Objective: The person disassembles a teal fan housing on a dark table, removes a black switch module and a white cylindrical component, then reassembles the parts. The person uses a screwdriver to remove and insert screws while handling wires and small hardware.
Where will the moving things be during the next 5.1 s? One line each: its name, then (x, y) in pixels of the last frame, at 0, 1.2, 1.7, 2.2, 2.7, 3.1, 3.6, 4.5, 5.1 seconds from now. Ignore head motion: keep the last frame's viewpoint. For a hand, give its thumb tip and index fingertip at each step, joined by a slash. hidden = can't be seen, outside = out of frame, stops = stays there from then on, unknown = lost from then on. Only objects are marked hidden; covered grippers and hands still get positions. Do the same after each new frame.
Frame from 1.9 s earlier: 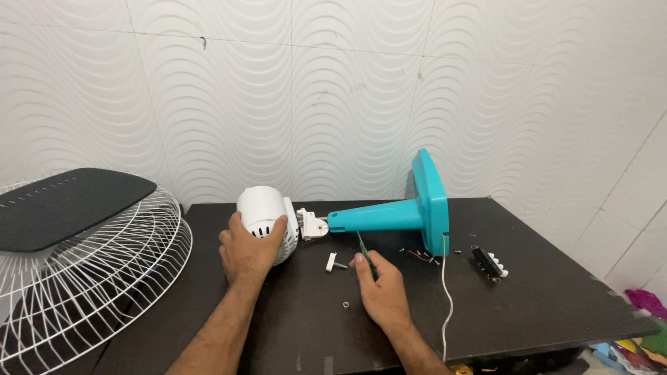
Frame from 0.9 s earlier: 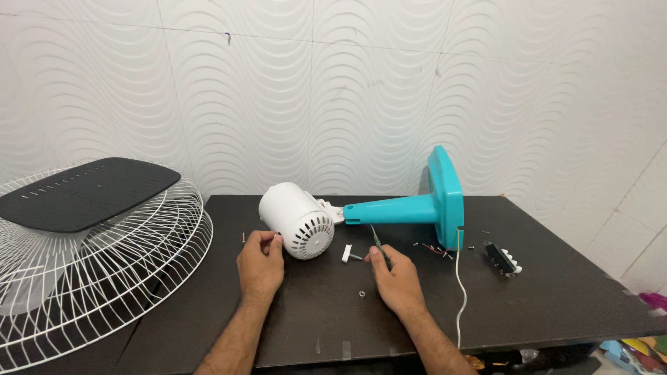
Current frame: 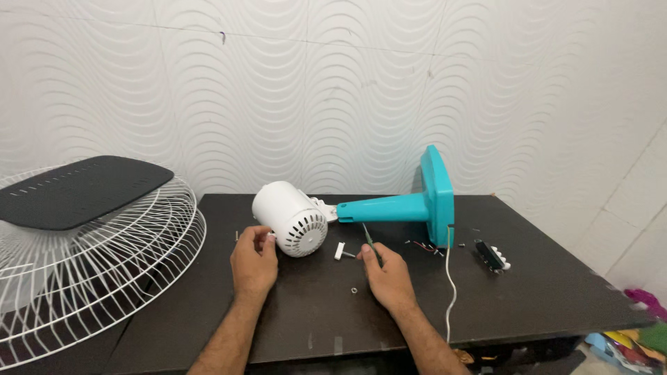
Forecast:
white fan motor housing: (290, 218) (286, 219) (284, 223) (286, 216) (275, 226) (275, 222) (275, 228) stops
green screwdriver: (370, 243) (344, 219) (392, 219) (395, 220) (393, 222) (395, 223) (394, 219) (394, 220) (399, 220)
left hand: (272, 236)/(266, 232) (307, 232)/(253, 218) (294, 231)/(249, 225) (303, 225)/(272, 194) (326, 227)/(317, 210) (323, 234)/(316, 217) (325, 235)/(323, 210) (331, 234)/(326, 210) (332, 237)/(327, 211)
right hand: (365, 248)/(361, 261) (340, 223)/(327, 224) (376, 213)/(379, 226) (376, 213)/(382, 221) (375, 216)/(383, 222) (377, 216)/(385, 220) (373, 212)/(377, 220) (373, 210)/(377, 218) (381, 209)/(384, 217)

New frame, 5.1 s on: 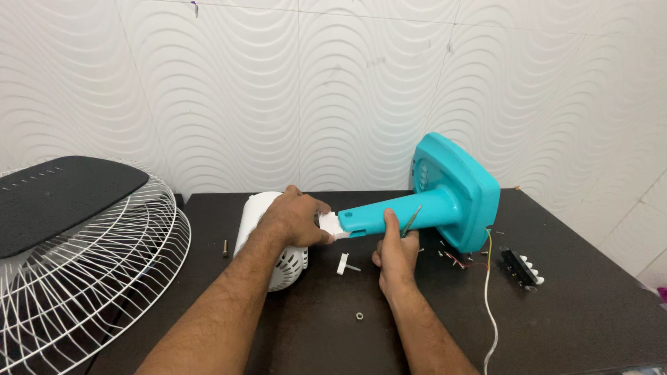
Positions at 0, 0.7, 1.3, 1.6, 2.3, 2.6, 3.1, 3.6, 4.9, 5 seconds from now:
white fan motor housing: (269, 239) (270, 237) (277, 232) (278, 236) (279, 235) (283, 232) (292, 235) (309, 232) (287, 228) (287, 228)
green screwdriver: (410, 223) (404, 222) (399, 221) (407, 224) (405, 224) (394, 225) (382, 225) (381, 223) (371, 228) (371, 229)
left hand: (330, 245)/(326, 213) (335, 246)/(330, 215) (339, 242)/(332, 219) (340, 250)/(339, 218) (340, 259)/(339, 226) (358, 232)/(344, 208) (304, 205)/(261, 200) (320, 212)/(266, 204) (316, 254)/(314, 225) (313, 255)/(311, 222)
right hand: (388, 211)/(392, 219) (382, 213)/(383, 222) (391, 212)/(377, 232) (401, 214)/(386, 230) (385, 222)/(391, 226) (377, 226)/(379, 231) (369, 225)/(373, 231) (372, 225)/(366, 236) (365, 230)/(358, 232) (363, 231)/(358, 235)

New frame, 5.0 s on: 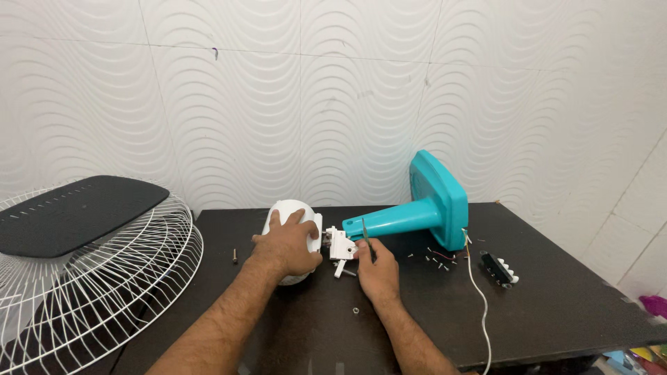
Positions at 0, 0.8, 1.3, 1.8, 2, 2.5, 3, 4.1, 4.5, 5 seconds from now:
green screwdriver: (368, 241) (367, 241) (367, 242) (367, 243) (367, 239) (490, 241) (482, 256) (360, 263) stops
black base cover plate: (77, 214) (77, 214) (77, 214) (77, 214) (77, 214) (77, 214) (77, 214) (105, 202) (84, 205) (73, 190)
long metal bolt: (235, 256) (235, 256) (252, 255) stops
left hand: (315, 263)/(313, 235) (231, 257)/(242, 244) (243, 268)/(254, 255) (247, 233)/(244, 220) (279, 216)/(273, 202) (394, 262)/(394, 247) (362, 221)/(342, 200) (111, 235)/(65, 193) (67, 251)/(46, 231) (33, 227)/(24, 208)
right hand: (361, 242)/(356, 247) (359, 242)/(353, 244) (360, 244)/(354, 244) (360, 243)/(354, 244) (358, 240)/(352, 239) (473, 233)/(470, 241) (470, 252)/(470, 255) (354, 268)/(355, 270) stops

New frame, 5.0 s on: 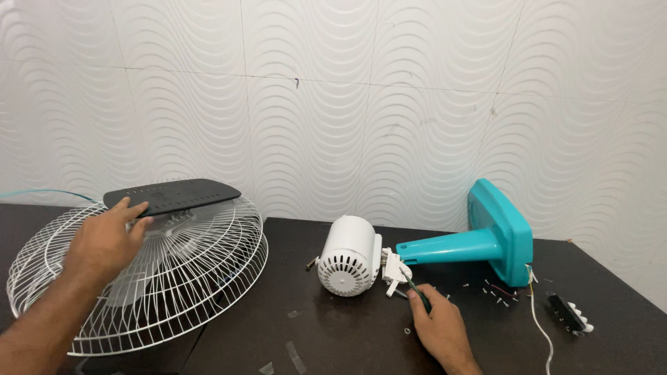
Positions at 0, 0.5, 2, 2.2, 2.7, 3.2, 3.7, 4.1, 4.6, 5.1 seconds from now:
white fan motor housing: (349, 255) (349, 255) (360, 256) (352, 254) (321, 250) (313, 251) stops
green screwdriver: (416, 290) (418, 292) (601, 256) (545, 261) (483, 252) (471, 255) (464, 257) (451, 258) (441, 278) (426, 285)
black base cover plate: (172, 196) (174, 192) (514, 222) (467, 235) (411, 261) (401, 260) (395, 263) (381, 256) (242, 208) (222, 223)
left hand: (147, 224)/(142, 208) (149, 222)/(143, 204) (378, 291)/(358, 242) (362, 288)/(348, 240) (310, 279)/(315, 232) (256, 227)/(255, 215) (271, 237)/(271, 226) (325, 247)/(315, 233) (210, 205)/(201, 195) (196, 216)/(175, 208)
right hand: (411, 295)/(410, 300) (411, 293)/(411, 296) (564, 254)/(562, 254) (514, 256)/(513, 262) (461, 254)/(454, 252) (451, 254)/(444, 251) (445, 256)/(438, 259) (431, 255)/(423, 261) (430, 272)/(416, 270) (413, 281)/(402, 283)

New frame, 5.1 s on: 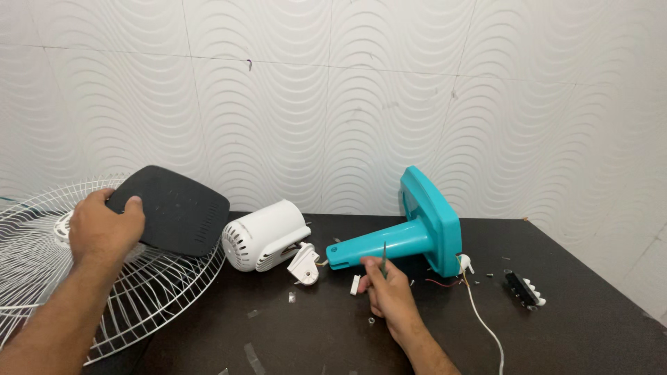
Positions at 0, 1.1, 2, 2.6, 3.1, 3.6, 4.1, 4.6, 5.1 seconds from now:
teal fan stand: (413, 235) (413, 235) (412, 237) (393, 226) (392, 226) (386, 225) stops
green screwdriver: (384, 262) (404, 276) hidden hidden hidden hidden hidden hidden hidden
black base cover plate: (169, 210) (179, 223) stops
white cylindrical capacitor: (465, 262) (465, 262) (465, 262) (465, 262) (465, 262) (465, 262) (459, 250) (444, 255) (438, 257)
bunch of small screws: (464, 282) (464, 282) (464, 282) (464, 282) (464, 282) (464, 282) (479, 283) hidden hidden
left hand: (134, 204)/(109, 197) (366, 275)/(363, 265) (388, 274)/(372, 236) (361, 256)/(345, 228) (357, 254)/(342, 224) stops
right hand: (370, 260)/(361, 262) (395, 273)/(391, 266) (519, 296)/(519, 277) (513, 294)/(523, 274) (432, 289)/(428, 275) (384, 284)/(379, 262) (421, 272)/(422, 261) (448, 281)/(448, 264) (454, 268)/(451, 252)

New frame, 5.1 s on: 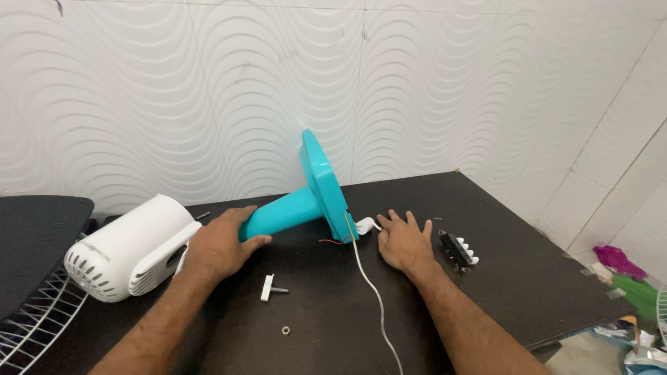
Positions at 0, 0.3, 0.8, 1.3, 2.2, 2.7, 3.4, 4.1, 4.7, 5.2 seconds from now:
bolt with white wing handle: (269, 289) (269, 289) (269, 289) (281, 290) (392, 261) hidden hidden (409, 253) hidden hidden
left hand: (269, 241)/(251, 208) (271, 241)/(253, 207) (279, 266)/(262, 263) (296, 302)/(271, 280) (383, 244)/(381, 243) (341, 261)/(340, 259) (344, 285)/(346, 270) (348, 285)/(351, 257) (350, 284)/(348, 260) (361, 274)/(351, 267)
right hand: (385, 233)/(382, 215) (387, 234)/(383, 219) (383, 236)/(383, 233) (391, 236)/(391, 232) (417, 228)/(408, 210) (356, 302)/(379, 236) (389, 230)/(395, 215) (390, 218)/(387, 209) (397, 233)/(398, 221) (398, 224)/(397, 214)

